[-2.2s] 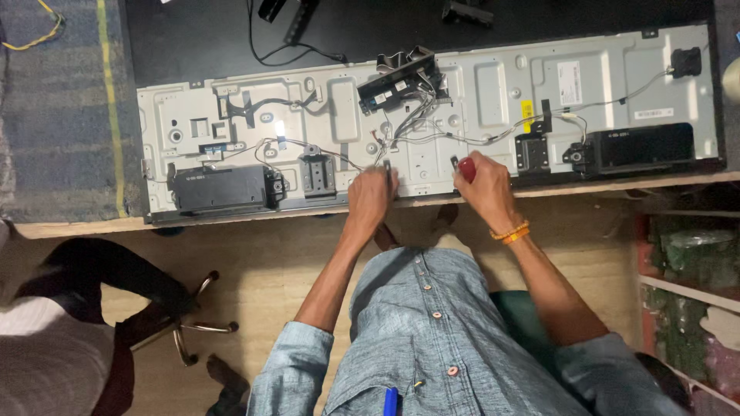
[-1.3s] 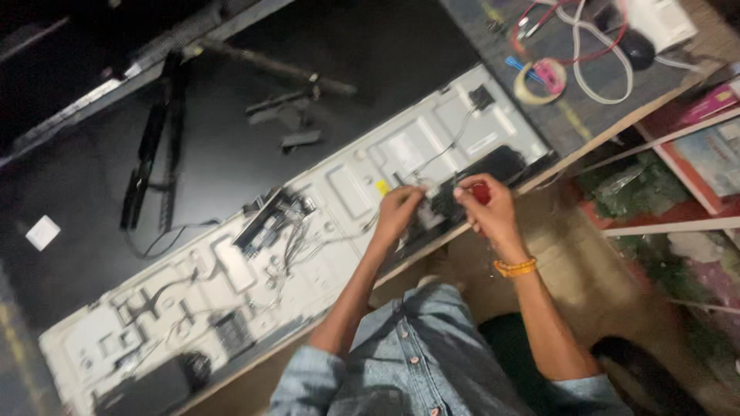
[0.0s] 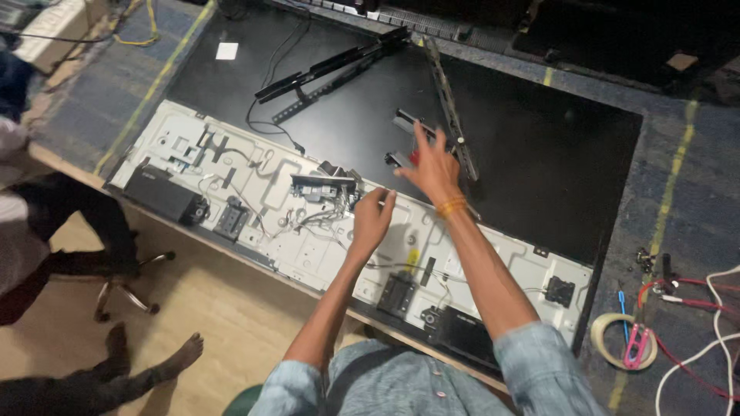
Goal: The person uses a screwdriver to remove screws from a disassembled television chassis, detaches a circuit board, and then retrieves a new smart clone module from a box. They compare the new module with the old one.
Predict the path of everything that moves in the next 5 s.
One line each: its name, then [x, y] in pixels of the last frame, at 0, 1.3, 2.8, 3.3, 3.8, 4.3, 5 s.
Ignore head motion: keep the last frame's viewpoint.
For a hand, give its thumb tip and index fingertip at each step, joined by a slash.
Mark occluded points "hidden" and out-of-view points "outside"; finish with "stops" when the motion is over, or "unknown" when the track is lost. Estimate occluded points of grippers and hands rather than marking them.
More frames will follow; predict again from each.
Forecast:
red-handled screwdriver: [415, 157] [674, 299] [378, 232] [341, 188] [324, 182] [317, 171] [313, 174]
circuit board with black bracket: [324, 187] [324, 187] [309, 186] [287, 297] [268, 285] [252, 277] [252, 277]
long black plastic cover piece: [414, 122] [684, 275] [461, 239] hidden hidden hidden hidden
short black plastic cover piece: [397, 159] [667, 275] hidden hidden hidden hidden hidden
left hand: [397, 194]/[393, 196] [489, 295]/[485, 304] [296, 198]/[297, 187] [273, 315]/[296, 287] [261, 292]/[267, 289] [324, 193]/[330, 188] [320, 189]/[328, 187]
right hand: [402, 177]/[423, 126] [646, 281]/[689, 296] [373, 231]/[396, 220] [335, 189]/[355, 165] [318, 183]/[332, 158] [313, 175]/[320, 146] [301, 173]/[320, 166]

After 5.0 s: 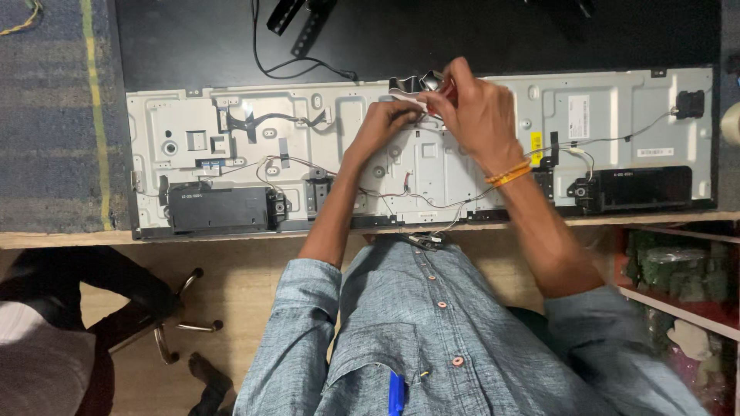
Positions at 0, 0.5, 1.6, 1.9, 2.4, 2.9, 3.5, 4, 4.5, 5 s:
red-handled screwdriver: [444, 92] [435, 104] [436, 88] [430, 87] [460, 81] [500, 93] [512, 89] [529, 114] [503, 115] [527, 114]
left hand: [415, 115]/[421, 108] [426, 123]/[431, 113] [434, 124]/[433, 103] [427, 121]/[424, 97] [401, 101]/[397, 95] outside [304, 192]/[300, 170] [418, 109]/[418, 113] [427, 114]/[425, 111] [410, 117]/[412, 118]
right hand: [427, 98]/[448, 77] [429, 103]/[434, 96] [424, 103]/[422, 78] [418, 107]/[422, 81] [455, 88]/[470, 57] [503, 100]/[530, 72] [516, 93]/[550, 72] [527, 125]/[558, 102] [512, 121]/[516, 108] [529, 120]/[564, 97]

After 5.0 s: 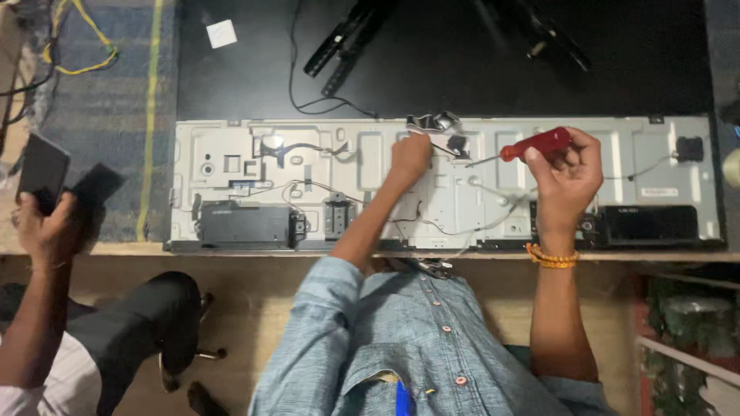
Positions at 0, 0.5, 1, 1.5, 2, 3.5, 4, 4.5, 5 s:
red-handled screwdriver: [527, 147] [534, 151] [534, 169] [525, 169] [512, 169] [498, 167] [486, 146] [489, 154] [518, 161]
left hand: [423, 151]/[425, 153] [430, 152]/[435, 151] [423, 163]/[424, 157] [427, 162]/[423, 144] [425, 158]/[421, 148] [433, 163]/[438, 165] [481, 176]/[481, 166] [487, 177]/[483, 167] [492, 181]/[478, 167]
right hand: [529, 152]/[559, 132] [533, 155]/[564, 135] [533, 169]/[555, 153] [527, 171]/[545, 147] [501, 168]/[523, 154] [494, 173]/[513, 166] [485, 166]/[507, 136] [483, 176]/[504, 132] [496, 166]/[514, 136]

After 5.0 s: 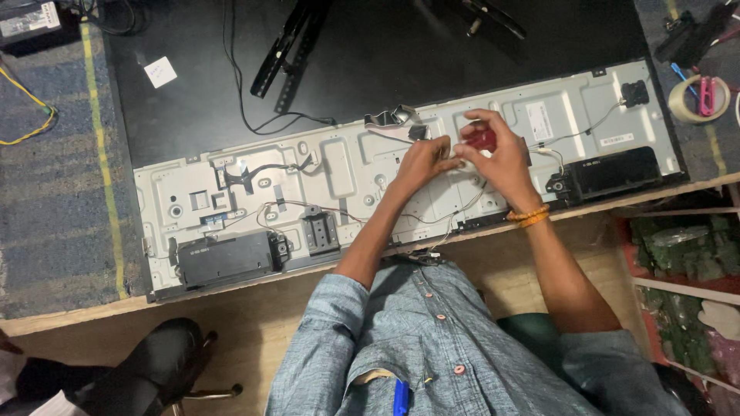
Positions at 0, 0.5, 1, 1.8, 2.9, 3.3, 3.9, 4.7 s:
red-handled screwdriver: [478, 140] [499, 132] [405, 160] [401, 156] [400, 154] [392, 154] stops
left hand: [459, 163]/[444, 153] [416, 146]/[420, 166] [345, 162]/[359, 176] [348, 166]/[360, 178] [358, 173]/[364, 172] [379, 179]/[381, 170] stops
right hand: [459, 149]/[469, 116] [493, 122]/[516, 100] [396, 162]/[398, 141] [391, 152]/[395, 135] [383, 149]/[399, 138] [374, 150]/[387, 137] [376, 159]/[373, 135] [380, 157]/[381, 137]

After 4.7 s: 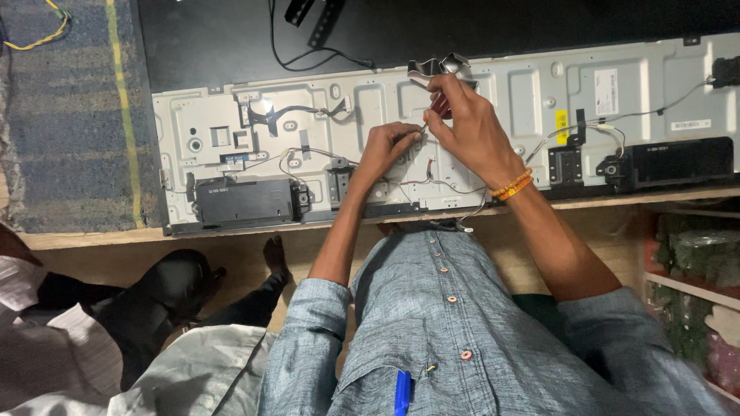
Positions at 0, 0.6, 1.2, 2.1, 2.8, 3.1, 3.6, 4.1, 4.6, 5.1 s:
red-handled screwdriver: [438, 109] [439, 112] [435, 121] [429, 115] [431, 107] [430, 110] [483, 91] [538, 137] [513, 176] [518, 176]
left hand: [416, 137]/[418, 129] [415, 137]/[418, 129] [422, 134]/[429, 122] [420, 131]/[428, 122] [420, 131]/[419, 123] [423, 139]/[423, 121] [396, 112]/[399, 129] [407, 122]/[407, 151] [420, 122]/[417, 152] [419, 129]/[418, 157]
right hand: [428, 112]/[434, 89] [423, 117]/[439, 98] [429, 122]/[441, 116] [433, 122]/[438, 113] [416, 134]/[412, 86] [423, 125]/[426, 83] [463, 100]/[480, 66] [520, 130]/[564, 102] [500, 176]/[523, 154] [504, 172]/[531, 152]

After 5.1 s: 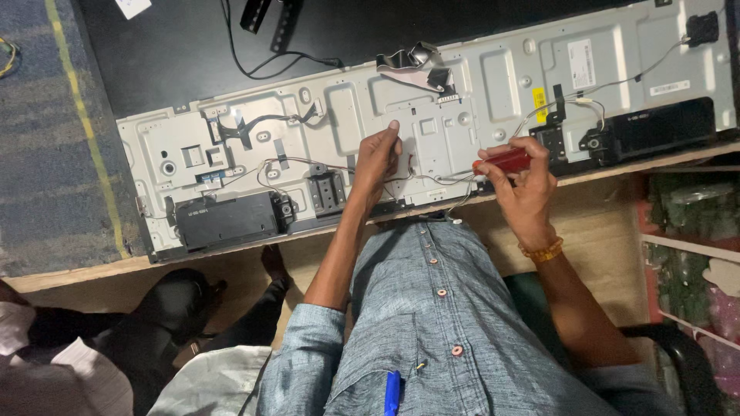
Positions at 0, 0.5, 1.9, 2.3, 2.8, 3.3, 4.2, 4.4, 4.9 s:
red-handled screwdriver: [497, 163] [467, 181] [462, 178] [458, 177] [452, 180] [455, 182] [454, 176] [460, 175] [460, 194]
left hand: [393, 125]/[396, 154] [405, 131]/[411, 155] [449, 183]/[455, 172] [447, 182]/[455, 173] [446, 184]/[451, 174] [439, 184]/[442, 171] [444, 180]/[446, 174] [446, 180]/[447, 173] [448, 181]/[454, 173]
right hand: [484, 161]/[508, 137] [469, 181]/[488, 185] [483, 194]/[450, 179] [488, 182]/[452, 160] [476, 186]/[451, 173] [483, 183]/[461, 167] [431, 168]/[439, 186] [448, 168]/[458, 143] [473, 201]/[451, 191]

